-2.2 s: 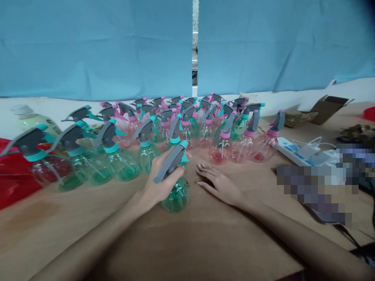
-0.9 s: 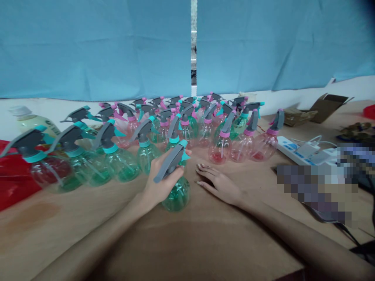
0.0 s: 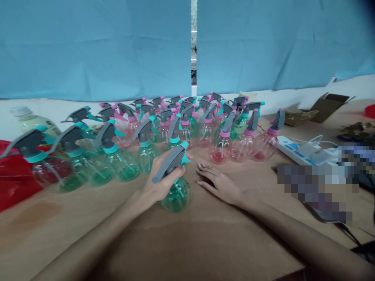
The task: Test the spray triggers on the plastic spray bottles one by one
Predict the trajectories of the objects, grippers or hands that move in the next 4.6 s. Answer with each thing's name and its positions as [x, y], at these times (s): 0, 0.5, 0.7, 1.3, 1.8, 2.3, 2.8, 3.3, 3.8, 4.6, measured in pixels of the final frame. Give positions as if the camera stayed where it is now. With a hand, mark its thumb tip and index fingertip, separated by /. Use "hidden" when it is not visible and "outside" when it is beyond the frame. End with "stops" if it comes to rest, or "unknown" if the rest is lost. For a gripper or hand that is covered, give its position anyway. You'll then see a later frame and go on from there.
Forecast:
green spray bottle with grey and teal trigger: [175, 180] [174, 181] [175, 179] [187, 174] [202, 167] [200, 148] [200, 143] stops
pink spray bottle with grey and pink trigger: [222, 142] [222, 142] [222, 142] [222, 142] [222, 142] [222, 142] [222, 142] [224, 141] [228, 149] [182, 191]
right hand: [200, 185]/[195, 171] [200, 184]/[195, 172] [200, 185]/[195, 172] [198, 202]/[197, 171] [195, 182]/[206, 163] [196, 157]/[207, 146] [200, 154]/[208, 141] [222, 143]/[233, 132] [223, 155]/[233, 146] [174, 220]/[184, 180]

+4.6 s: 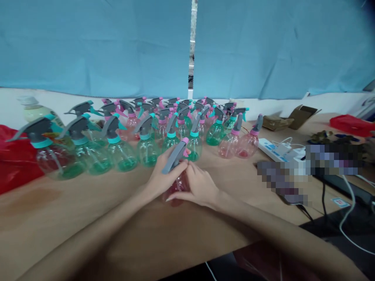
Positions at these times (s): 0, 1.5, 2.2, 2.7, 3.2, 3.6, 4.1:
pink spray bottle with grey and pink trigger: [177, 176] [170, 168] stops
left hand: [186, 162]/[189, 152] [176, 158]/[182, 152] [178, 158]/[183, 152] [179, 158]/[183, 150] [176, 160]/[182, 155] stops
right hand: [170, 198]/[178, 169] [190, 179]/[186, 170] [192, 173]/[193, 164] [191, 177]/[190, 169] [190, 183]/[188, 170] stops

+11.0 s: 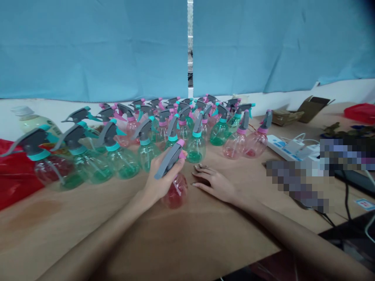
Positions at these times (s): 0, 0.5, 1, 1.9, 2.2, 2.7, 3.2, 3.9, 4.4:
pink spray bottle with grey and pink trigger: [173, 176] [191, 173] [227, 156] [216, 137] stops
pink spray bottle with grey and pink trigger: [238, 138] [238, 138] [238, 138] [238, 138] [238, 138] [238, 136] [238, 138] [205, 180] [168, 179]
left hand: [184, 160]/[186, 157] [198, 155]/[200, 150] [238, 141]/[235, 133] [216, 189]/[222, 176] [216, 189]/[221, 177] [216, 186]/[219, 178] [216, 186]/[218, 179] [218, 180]/[212, 153] [169, 168]/[173, 155]
right hand: [196, 186]/[192, 175] [204, 204]/[199, 176] [219, 173]/[226, 156] [213, 148]/[219, 135] [223, 148]/[225, 135] [243, 138]/[252, 130] [237, 140]/[244, 135] [198, 194]/[208, 179] [162, 206]/[169, 177]

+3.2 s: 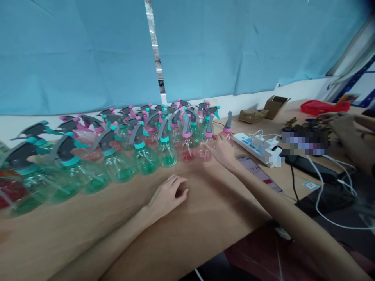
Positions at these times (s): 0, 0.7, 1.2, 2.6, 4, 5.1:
pink spray bottle with grey and pink trigger: [207, 140] [169, 187] [133, 191] [127, 194] [129, 192] hidden
left hand: [185, 190]/[187, 183] [174, 186]/[169, 160] [128, 179]/[132, 166] [126, 182]/[129, 180] [130, 181]/[138, 169] unknown
right hand: [204, 143]/[212, 138] [159, 202]/[172, 185] [122, 221]/[133, 189] [157, 195]/[150, 187] [158, 194]/[154, 184] [158, 194]/[154, 185]

